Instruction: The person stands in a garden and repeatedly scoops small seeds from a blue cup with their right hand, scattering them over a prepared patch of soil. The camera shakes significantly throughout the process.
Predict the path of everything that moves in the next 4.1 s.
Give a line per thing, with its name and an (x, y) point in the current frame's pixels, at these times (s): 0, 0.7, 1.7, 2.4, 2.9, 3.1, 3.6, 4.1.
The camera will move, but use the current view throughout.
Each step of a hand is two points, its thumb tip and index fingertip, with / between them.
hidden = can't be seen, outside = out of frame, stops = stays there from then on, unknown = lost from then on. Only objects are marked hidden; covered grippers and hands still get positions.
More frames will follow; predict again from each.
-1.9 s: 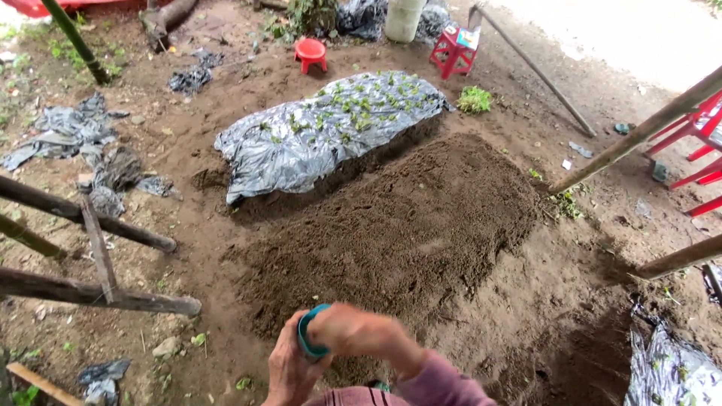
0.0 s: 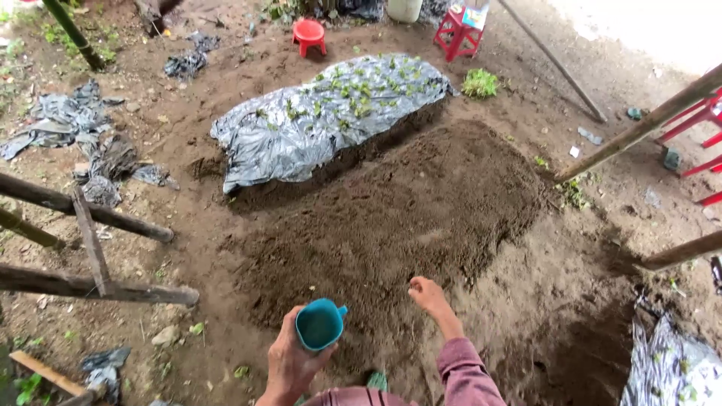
blue plastic cup: (319, 325) (356, 321) (376, 338) (350, 337) (340, 338) (347, 343) (389, 325) (452, 297)
left hand: (336, 343)/(305, 308) (371, 346)/(345, 306) (390, 357)/(361, 322) (370, 355)/(339, 318) (357, 357)/(325, 322) (360, 363)/(331, 325) (400, 354)/(378, 312) (470, 312)/(436, 283)
right hand: (408, 287)/(410, 276) (365, 352)/(356, 349) (415, 313)/(405, 314) (356, 335)/(355, 341) (388, 276)/(387, 266) (357, 329)/(357, 332) (407, 347)/(402, 345) (517, 239)/(510, 229)

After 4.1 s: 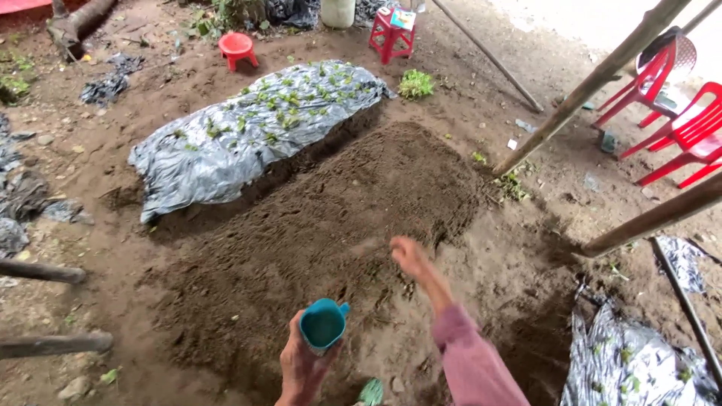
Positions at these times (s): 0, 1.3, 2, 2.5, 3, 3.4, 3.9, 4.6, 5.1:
blue plastic cup: (323, 326) (417, 218) (450, 192) (491, 159) (489, 168) (501, 156) (501, 154) (510, 153) (493, 158)
left hand: (340, 342)/(306, 313) (432, 230)/(404, 207) (462, 204)/(441, 178) (506, 166)/(477, 152) (504, 172)/(473, 164) (512, 164)/(490, 150) (514, 160)/(487, 147) (522, 164)/(503, 145) (503, 166)/(481, 153)
right hand: (394, 254)/(391, 243) (476, 150)/(468, 149) (463, 190)/(460, 194) (511, 130)/(516, 130) (505, 131)/(495, 130) (515, 149)/(522, 152) (545, 77)/(547, 83) (519, 163)/(520, 166) (508, 138)/(498, 146)

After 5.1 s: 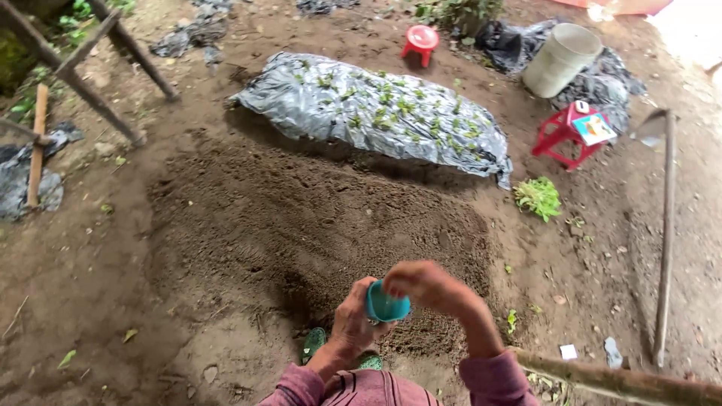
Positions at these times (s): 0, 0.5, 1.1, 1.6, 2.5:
blue plastic cup: (387, 302) (328, 304) (297, 294) (257, 296) (247, 292)
left hand: (392, 321)/(377, 283) (338, 321)/(313, 289) (315, 302)/(282, 276) (276, 310)/(236, 290) (271, 307)/(229, 283)
right hand: (404, 298)/(385, 293) (350, 293)/(343, 282) (288, 290)/(289, 298) (260, 218)/(249, 227) (268, 302)/(266, 306)

